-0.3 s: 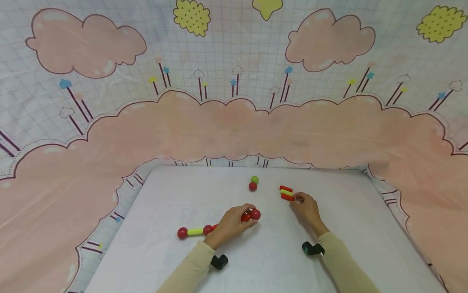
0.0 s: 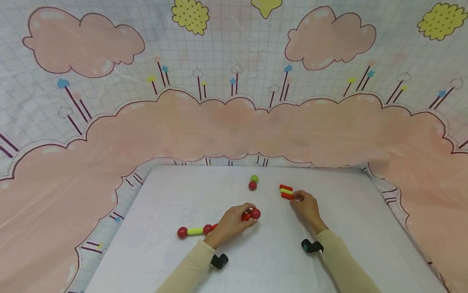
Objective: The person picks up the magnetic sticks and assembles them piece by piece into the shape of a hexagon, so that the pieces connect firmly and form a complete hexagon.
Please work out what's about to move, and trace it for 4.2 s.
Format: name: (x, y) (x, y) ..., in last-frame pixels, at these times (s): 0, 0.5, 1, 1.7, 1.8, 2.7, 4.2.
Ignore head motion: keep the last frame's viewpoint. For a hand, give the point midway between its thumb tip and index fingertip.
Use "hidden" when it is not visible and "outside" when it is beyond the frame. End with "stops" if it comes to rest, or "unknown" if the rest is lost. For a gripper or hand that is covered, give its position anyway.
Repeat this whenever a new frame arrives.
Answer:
red magnetic stick: (287, 196) (287, 196) (287, 196) (285, 195) (284, 194) (279, 200) (267, 210)
right hand: (287, 198) (288, 198) (286, 199) (286, 197) (285, 196) (279, 200) (267, 209)

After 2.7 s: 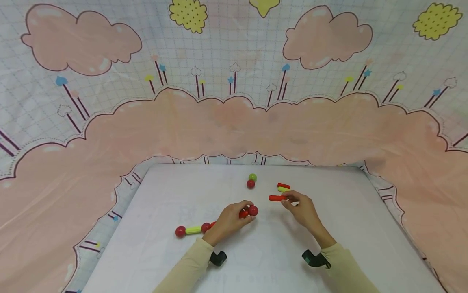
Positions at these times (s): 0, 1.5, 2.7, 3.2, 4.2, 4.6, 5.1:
red magnetic stick: (276, 198) (265, 208) (255, 212) stops
right hand: (277, 199) (265, 207) (259, 193) (251, 186) (246, 186) (245, 186) (250, 184)

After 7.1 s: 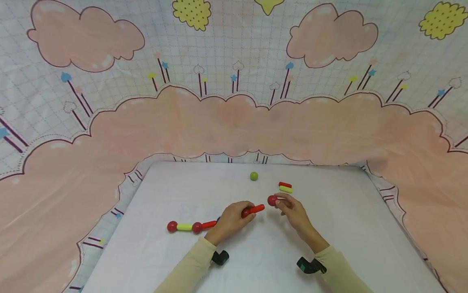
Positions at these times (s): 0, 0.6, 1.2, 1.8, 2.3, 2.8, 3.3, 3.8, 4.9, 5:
red magnetic ball: (272, 200) (270, 204) (260, 208) stops
yellow magnetic stick: (286, 189) (286, 189) (286, 189) (286, 189) (284, 189) (284, 188) (285, 189) (284, 189) (282, 197) (281, 198)
right hand: (270, 198) (266, 202) (259, 206) (270, 197) (281, 189) (285, 187) (284, 190) (284, 192) (281, 197) (281, 198)

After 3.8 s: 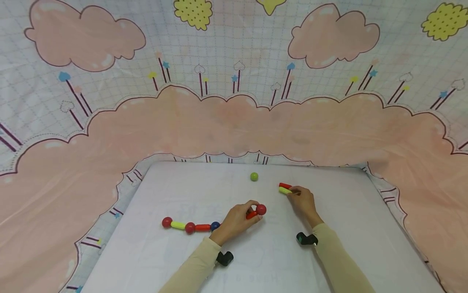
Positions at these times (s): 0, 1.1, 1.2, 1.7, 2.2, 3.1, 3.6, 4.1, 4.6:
chain of magnetic sticks and balls: (203, 228) (204, 228) (204, 228) (204, 228) (204, 228) (223, 222) (214, 222) (214, 215) (213, 215)
red magnetic stick: (252, 214) (252, 214) (252, 215) (253, 215) (253, 214) (256, 208) stops
red magnetic ball: (261, 209) (262, 210) (262, 210) (262, 210) (262, 208) (267, 203) stops
yellow magnetic stick: (284, 190) (282, 198) (281, 199) (276, 204) (274, 204) (278, 199) stops
left hand: (256, 212) (257, 212) (257, 212) (257, 212) (256, 211) (223, 212) (210, 223) (208, 217) (201, 220)
right hand: (284, 192) (282, 198) (281, 199) (275, 204) (271, 203) (275, 198) stops

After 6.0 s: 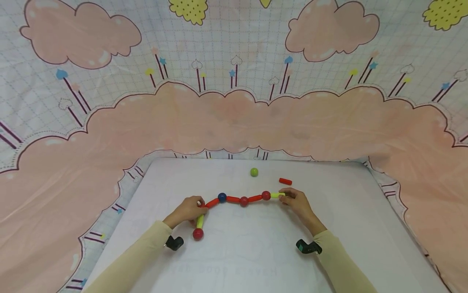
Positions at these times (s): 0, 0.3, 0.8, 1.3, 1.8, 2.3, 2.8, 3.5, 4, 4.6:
chain of magnetic sticks and balls: (212, 203) (212, 204) (215, 204) (209, 210) (205, 216) (208, 223) (214, 230) (221, 236) (220, 239) (218, 240)
red magnetic stick: (254, 199) (254, 198) (253, 199) (247, 200) (243, 199) (238, 196) (233, 197) (233, 198) hidden hidden
red magnetic ball: (266, 195) (266, 195) (264, 197) (258, 197) (255, 198) (249, 196) (244, 195) (243, 195) (238, 193) (238, 193)
yellow magnetic stick: (277, 195) (277, 194) (276, 196) (269, 196) (266, 198) (259, 197) (255, 195) (253, 194) (249, 192) (247, 191)
left hand: (202, 209) (202, 211) (213, 203) (213, 203) (216, 203) (213, 204) (211, 211) (225, 200) (240, 192) (242, 193)
right hand: (274, 194) (274, 194) (273, 195) (266, 196) (263, 197) (257, 197) (252, 195) (251, 192) (249, 191) (250, 180)

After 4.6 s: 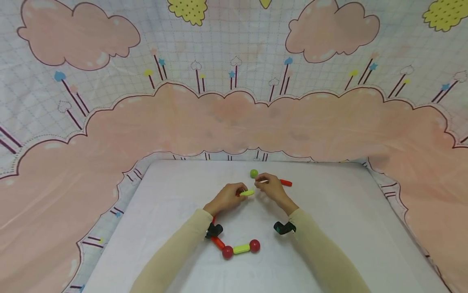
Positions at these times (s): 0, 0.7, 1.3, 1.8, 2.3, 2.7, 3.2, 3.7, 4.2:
green magnetic ball: (254, 173) (254, 174) (255, 176) (258, 175) (260, 181) (261, 185) (258, 190) (257, 192) (254, 190)
right hand: (250, 182) (249, 173) (249, 176) (252, 175) (254, 180) (255, 184) (252, 190) (256, 188) (278, 180)

